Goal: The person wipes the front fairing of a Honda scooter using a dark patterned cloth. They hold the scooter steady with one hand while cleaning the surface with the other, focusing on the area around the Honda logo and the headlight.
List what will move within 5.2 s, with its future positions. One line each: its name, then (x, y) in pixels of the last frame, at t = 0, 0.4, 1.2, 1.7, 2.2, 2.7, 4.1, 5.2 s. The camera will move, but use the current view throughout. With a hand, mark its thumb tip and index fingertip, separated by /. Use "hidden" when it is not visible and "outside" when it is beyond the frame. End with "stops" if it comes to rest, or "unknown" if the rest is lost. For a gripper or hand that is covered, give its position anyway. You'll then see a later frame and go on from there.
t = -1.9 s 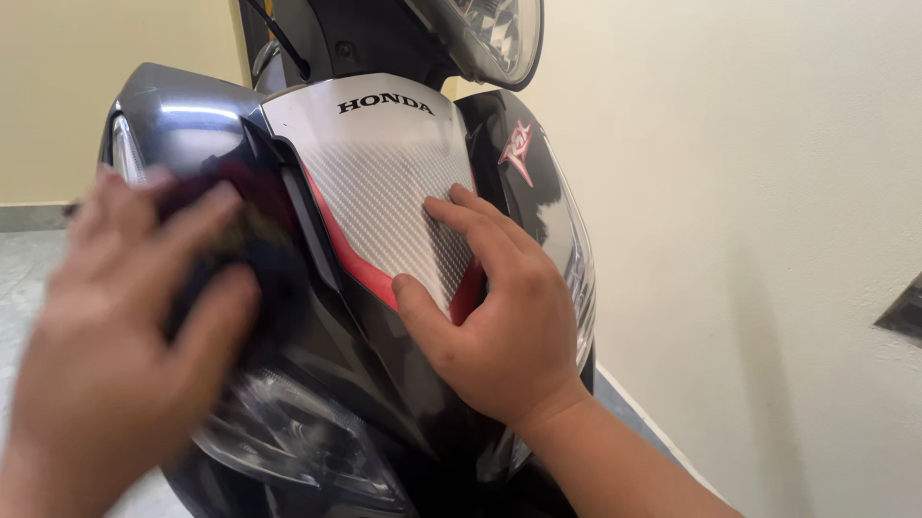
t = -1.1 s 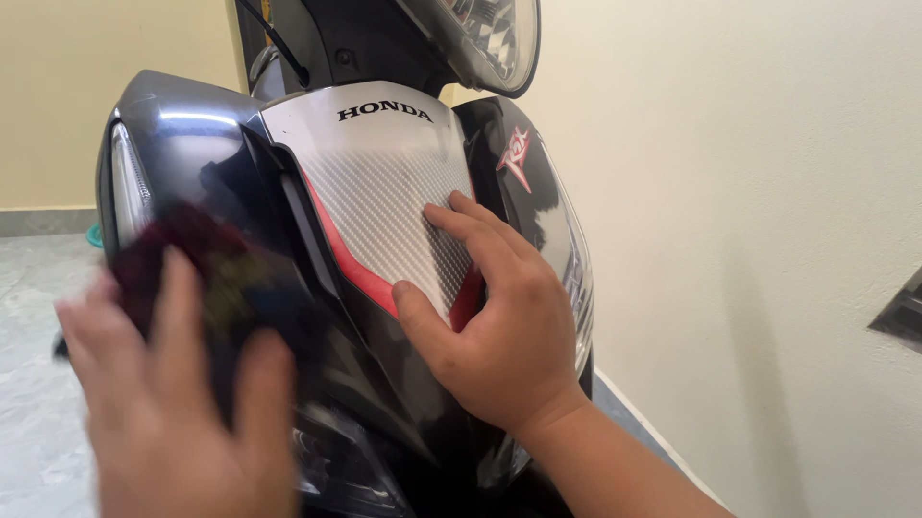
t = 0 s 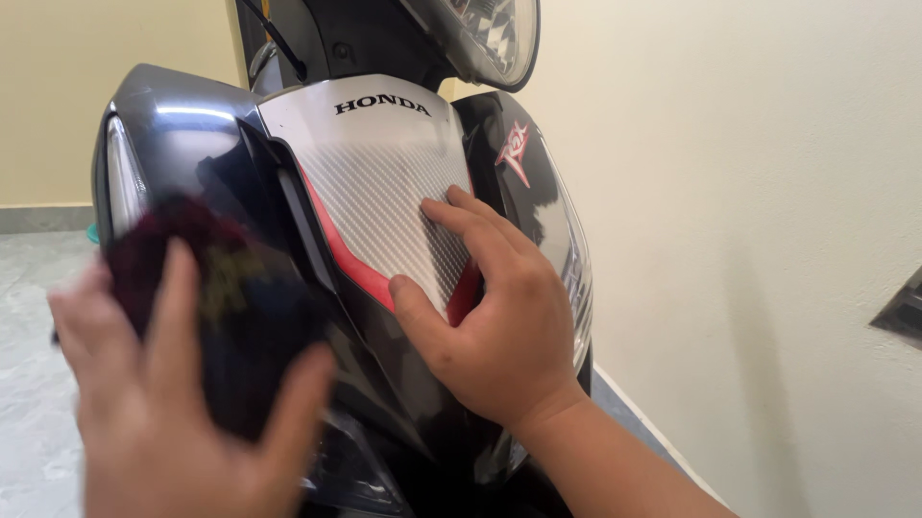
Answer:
dark patterned cloth: (213, 299) (168, 202) (245, 293) (236, 313) (270, 359) (237, 350) (199, 209) (176, 282)
left hand: (321, 356)/(181, 251) (219, 235)/(174, 150) (286, 354)/(254, 248) (278, 368)/(239, 273) (316, 457)/(290, 323) (310, 391)/(224, 326) (252, 252)/(189, 166) (245, 340)/(152, 249)

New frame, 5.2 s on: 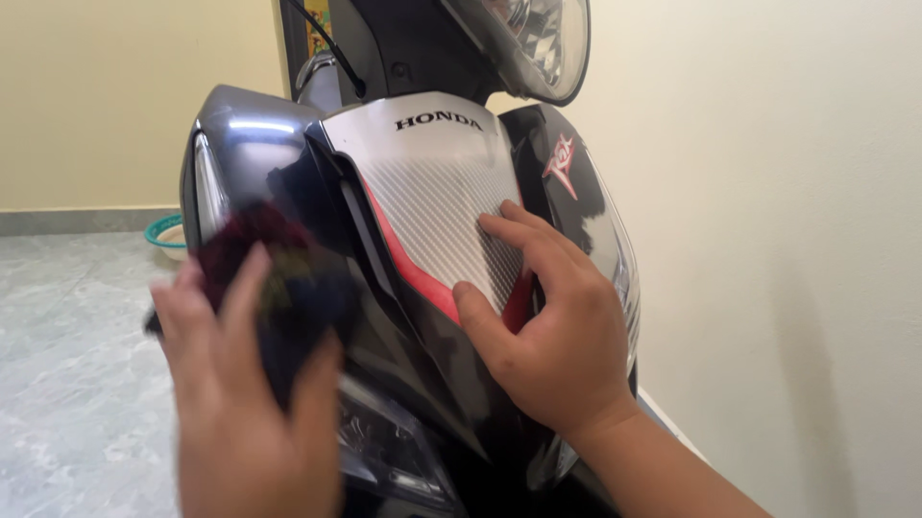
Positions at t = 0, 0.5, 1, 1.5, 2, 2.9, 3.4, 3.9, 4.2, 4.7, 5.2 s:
dark patterned cloth: (271, 288) (382, 119) (827, 237) (626, 273) (613, 216) (630, 232) (610, 256) (619, 233) (601, 363) (595, 372) (595, 372)
left hand: (326, 342)/(252, 258) (376, 128)/(363, 130) (599, 104)/(565, 99) (519, 247)/(496, 168) (506, 222)/(486, 148) (505, 223)/(486, 150) (503, 221)/(481, 147) stops
right hand: (466, 290)/(482, 226) (506, 233)/(505, 183) (869, 172)/(847, 260) (606, 287)/(626, 230) (593, 228)/(612, 185) (616, 240)/(626, 205) (599, 272)/(609, 219) (604, 244)/(613, 203) (570, 397)/(621, 320) (560, 415)/(613, 329) (562, 406)/(610, 325)

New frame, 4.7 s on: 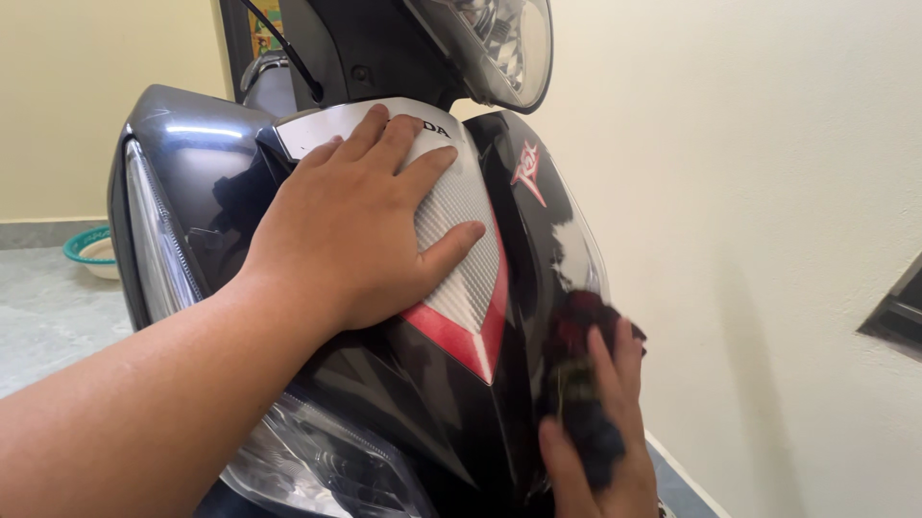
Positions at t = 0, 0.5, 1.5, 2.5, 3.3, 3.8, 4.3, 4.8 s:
dark patterned cloth: (582, 381) (583, 381) (583, 359) (576, 362) (603, 257) (597, 253) (594, 260) (600, 278)
right hand: (549, 428)/(598, 336) (552, 419)/(596, 332) (552, 410)/(596, 318) (546, 409)/(585, 320) (588, 275)/(608, 230) (571, 261)/(576, 211) (575, 272)/(600, 225) (573, 298)/(611, 255)

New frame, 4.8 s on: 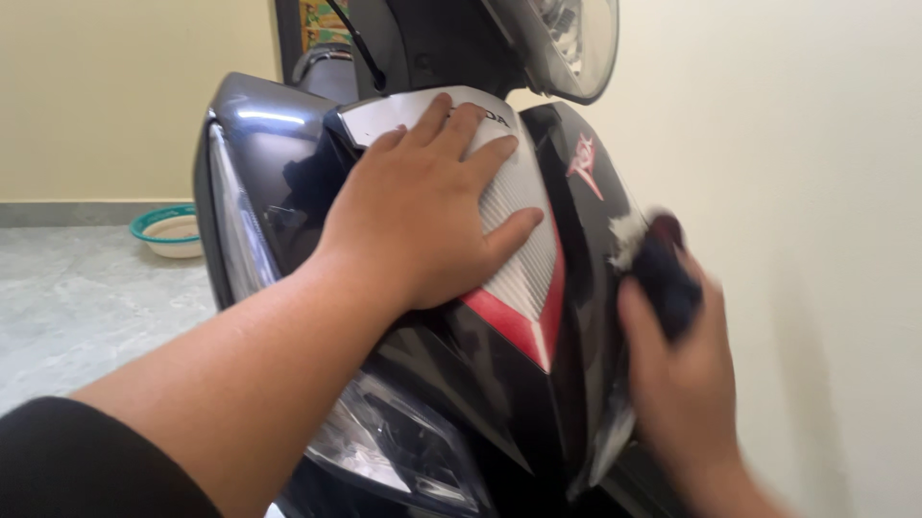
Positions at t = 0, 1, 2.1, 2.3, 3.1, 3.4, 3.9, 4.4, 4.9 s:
dark patterned cloth: (663, 273) (663, 282) (617, 361) (645, 227) (620, 356) (647, 243) (646, 250) (647, 241) (655, 234)
right hand: (634, 292)/(674, 251) (644, 296)/(674, 251) (593, 399)/(617, 318) (635, 234)/(644, 195) (585, 398)/(630, 311) (631, 260)/(652, 206) (631, 270)/(672, 244) (630, 259)/(652, 212) (643, 247)/(663, 213)

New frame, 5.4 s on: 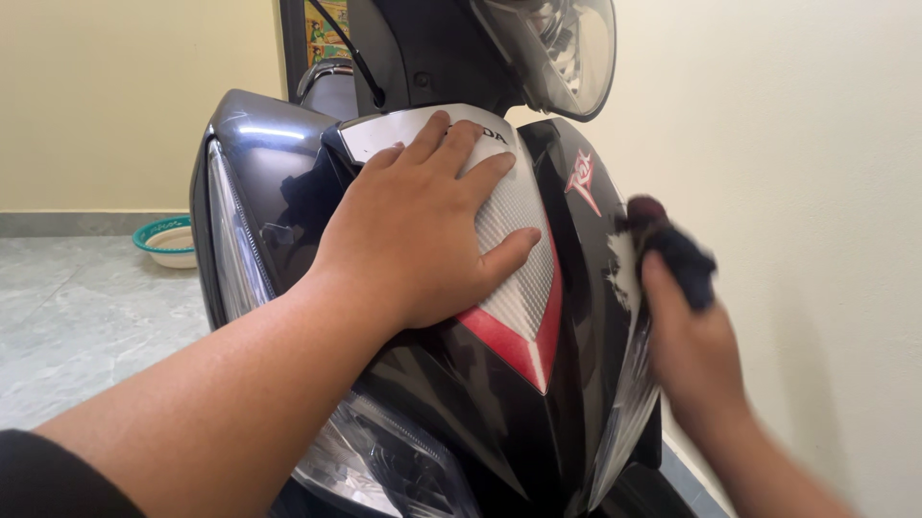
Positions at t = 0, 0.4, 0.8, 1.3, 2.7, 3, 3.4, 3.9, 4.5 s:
dark patterned cloth: (670, 250) (632, 178) (649, 358) (634, 366) (647, 302) (645, 243) (646, 333) (645, 311) (660, 238)
right hand: (651, 258)/(643, 270) (629, 185)/(631, 199) (641, 400)/(656, 316) (607, 408)/(639, 324) (633, 330)/(648, 261) (620, 277)/(634, 215) (631, 348)/(639, 279) (628, 338)/(649, 261) (648, 248)/(644, 230)

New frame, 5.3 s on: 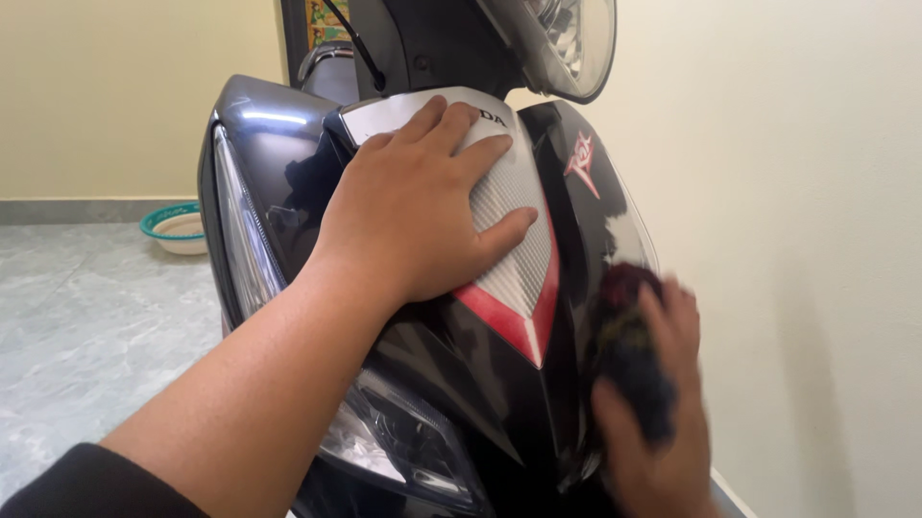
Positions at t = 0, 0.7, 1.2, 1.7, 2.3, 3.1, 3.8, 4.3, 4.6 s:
dark patterned cloth: (631, 345) (642, 228) (638, 227) (648, 219) (642, 283) (627, 238) (620, 266) (619, 259) (602, 171)
right hand: (604, 387)/(650, 295) (631, 239)/(634, 192) (618, 240)/(645, 191) (632, 237)/(653, 193) (606, 317)/(675, 253) (634, 249)/(664, 199) (625, 302)/(658, 239) (624, 289)/(640, 222) (616, 182)/(609, 163)

